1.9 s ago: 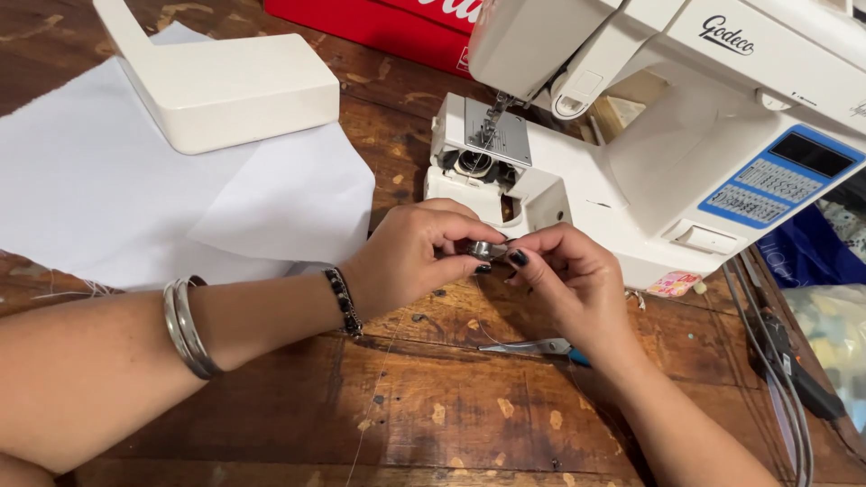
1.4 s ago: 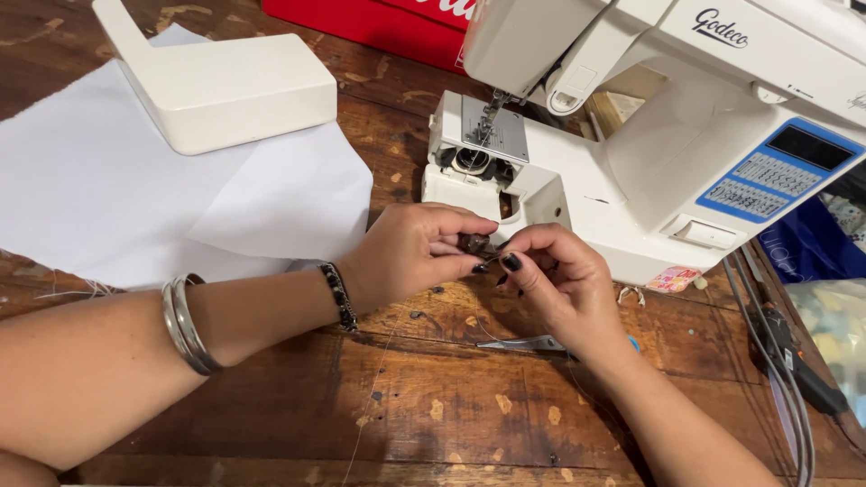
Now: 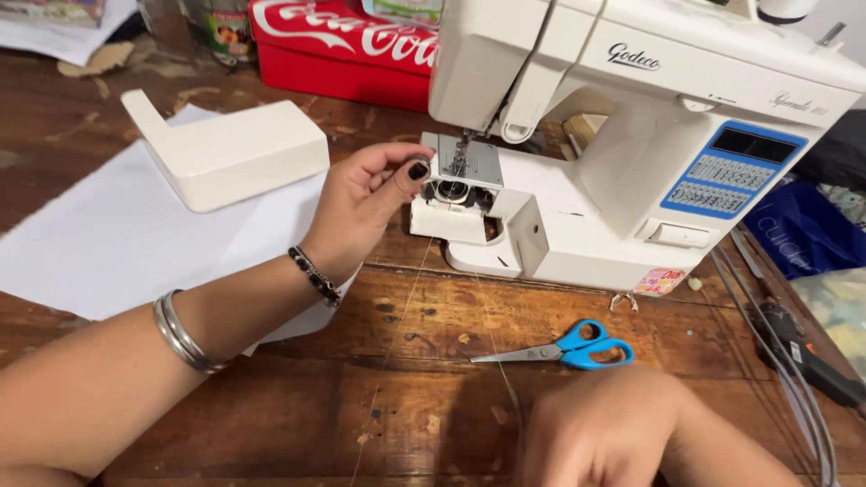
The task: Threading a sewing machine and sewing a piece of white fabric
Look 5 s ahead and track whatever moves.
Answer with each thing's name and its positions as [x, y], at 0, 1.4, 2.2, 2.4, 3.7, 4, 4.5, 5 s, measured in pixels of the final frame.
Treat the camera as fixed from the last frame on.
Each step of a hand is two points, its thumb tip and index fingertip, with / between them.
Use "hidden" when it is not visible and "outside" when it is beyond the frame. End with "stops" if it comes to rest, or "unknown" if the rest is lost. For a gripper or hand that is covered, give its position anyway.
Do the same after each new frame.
small metal bobbin case: [421, 168] [473, 199] [464, 197] [461, 196] hidden [457, 194] stops
white needle thread: [379, 379] [379, 379] [379, 379] [379, 379] [402, 362] [424, 356] [395, 337] [397, 339]
white bobbin thread: [495, 345] [479, 375] [479, 375] [479, 375] hidden hidden hidden hidden
left hand: [422, 171]/[431, 153] [462, 200]/[456, 196] [462, 193]/[458, 138] [458, 190]/[456, 139] [477, 198]/[493, 196] [511, 126]/[522, 120] [465, 223]/[485, 217] [460, 239]/[439, 248]
right hand: outside/[590, 481] [533, 243]/[533, 226] [523, 252]/[523, 233] [518, 255]/[515, 233] [552, 239]/[535, 225] [555, 234]/[542, 222] [538, 243]/[537, 229] [537, 247]/[534, 232]

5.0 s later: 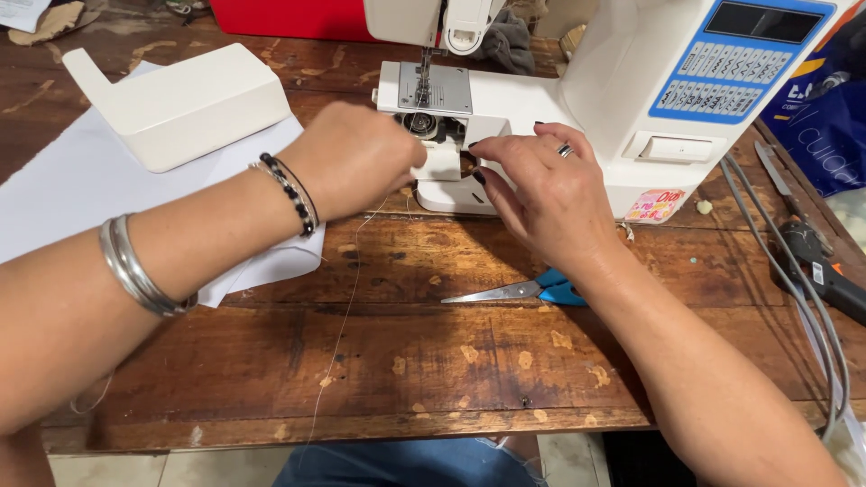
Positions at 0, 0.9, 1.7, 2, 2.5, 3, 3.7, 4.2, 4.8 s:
white needle thread: [356, 281] [357, 279] [359, 286] [352, 293] [334, 308] [334, 308] [334, 308] [334, 308] [321, 313]
left hand: [416, 170]/[395, 183] [432, 119]/[416, 138] [407, 176]/[382, 170] [450, 245]/[431, 242] [378, 0]/outside outside outside [407, 138]/[385, 160] [386, 203]/[393, 219]
right hand: [488, 168]/[480, 150] [487, 167]/[482, 150] [477, 180]/[470, 156] [456, 196]/[443, 164] [435, 215]/[443, 205] [438, 213]/[446, 207] [436, 212]/[442, 212] [445, 197]/[443, 183] [580, 315]/[555, 283]

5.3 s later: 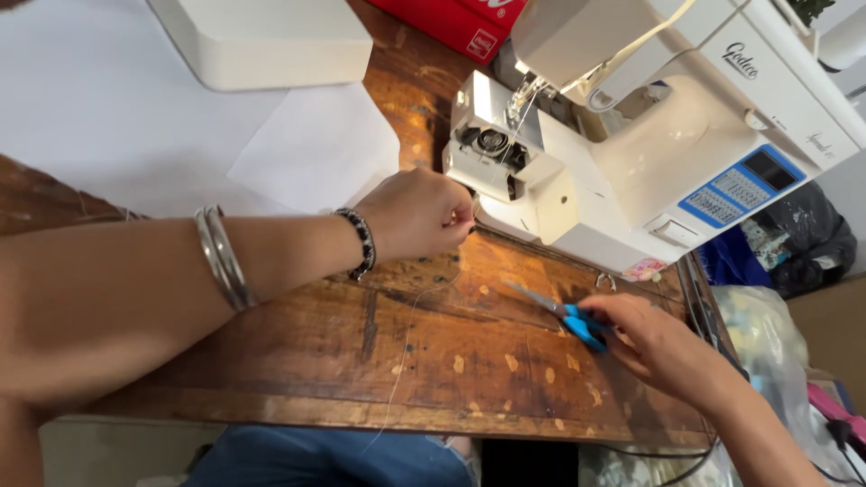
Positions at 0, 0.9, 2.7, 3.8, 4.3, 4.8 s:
blue-handled scissors: [564, 314] [532, 278] [690, 349] [709, 343] [722, 339] [722, 339]
right hand: [603, 340]/[576, 312] [559, 307]/[530, 297] [682, 368]/[678, 342] [657, 313]/[653, 313] outside/[639, 482] [662, 277]/[655, 275]

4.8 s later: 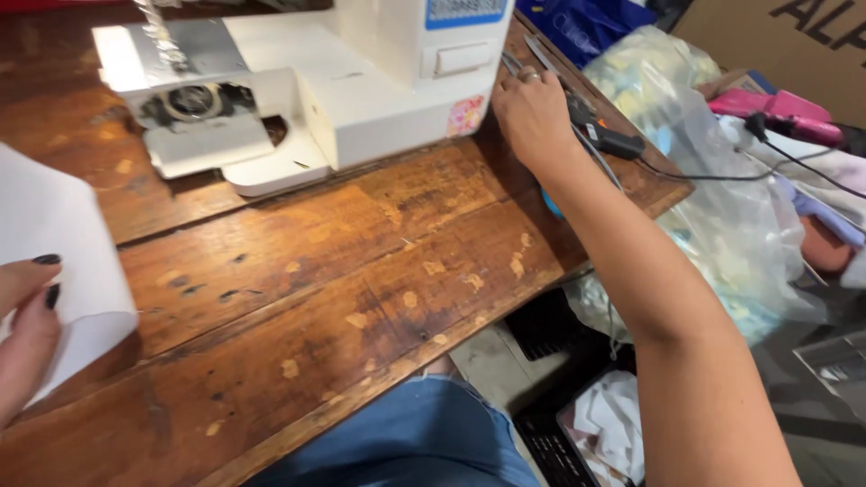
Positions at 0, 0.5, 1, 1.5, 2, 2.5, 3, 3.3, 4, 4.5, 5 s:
white needle thread: hidden hidden hidden [203, 38] [190, 59] [226, 9] [209, 11] [197, 12] [173, 13] hidden hidden
left hand: [37, 303]/[48, 265] [43, 308]/[54, 291] [160, 119]/[158, 152] [132, 66]/[123, 87] [134, 37]/[126, 75] [132, 36]/[135, 73] [136, 51]/[142, 84] [151, 58]/[154, 81] [158, 53]/[157, 66] [166, 55]/[160, 71] [167, 52]/[162, 74]
right hand: [511, 108]/[504, 110] [580, 344]/[558, 314] [368, 197]/[333, 183] [264, 41]/[247, 30] [237, 79]/[230, 73] outside outside outside outside outside outside

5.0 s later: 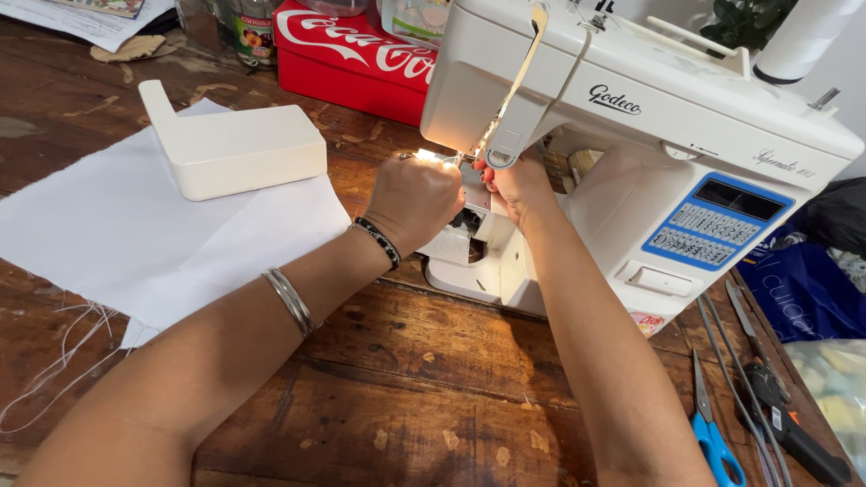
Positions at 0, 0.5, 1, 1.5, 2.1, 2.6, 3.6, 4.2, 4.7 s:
right hand: [491, 158]/[484, 154] [492, 159]/[486, 154] [492, 159]/[485, 156] [491, 159]/[484, 157] [490, 156]/[478, 161] [491, 156]/[479, 159] [490, 156]/[479, 160] [469, 180]/[468, 169] [446, 173]/[462, 169]

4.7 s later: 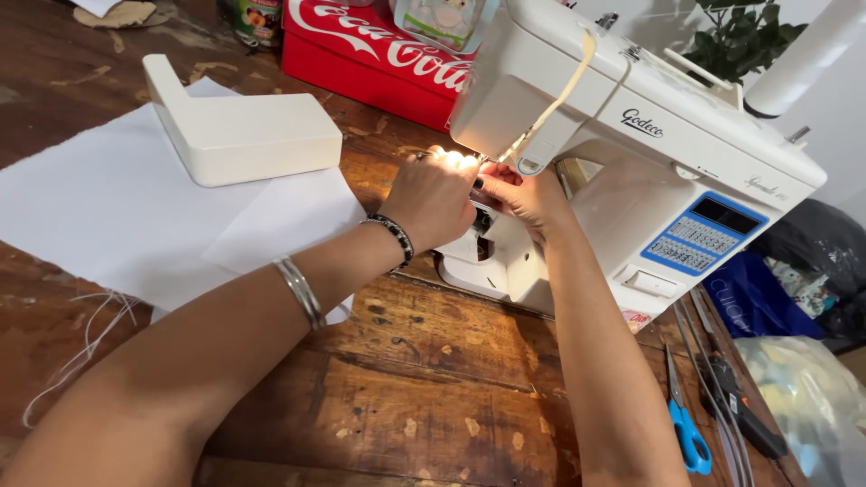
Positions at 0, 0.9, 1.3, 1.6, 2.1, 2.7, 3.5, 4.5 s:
white needle thread: [482, 169] [483, 186] [512, 176] [465, 196] [476, 194] [469, 168] [470, 173] [471, 180]
left hand: [464, 202]/[465, 186] [453, 207]/[454, 183] [449, 212]/[450, 187] [445, 207]/[446, 188] [456, 218]/[471, 198] [464, 161]/[455, 160] [473, 158]/[472, 145] [472, 142]/[461, 149]
right hand: [470, 176]/[482, 173] [550, 152]/[538, 147] [569, 156]/[554, 158] [468, 205]/[475, 187] [473, 213]/[477, 221] [486, 173]/[512, 183] outside/[839, 185] [784, 234]/[814, 204]

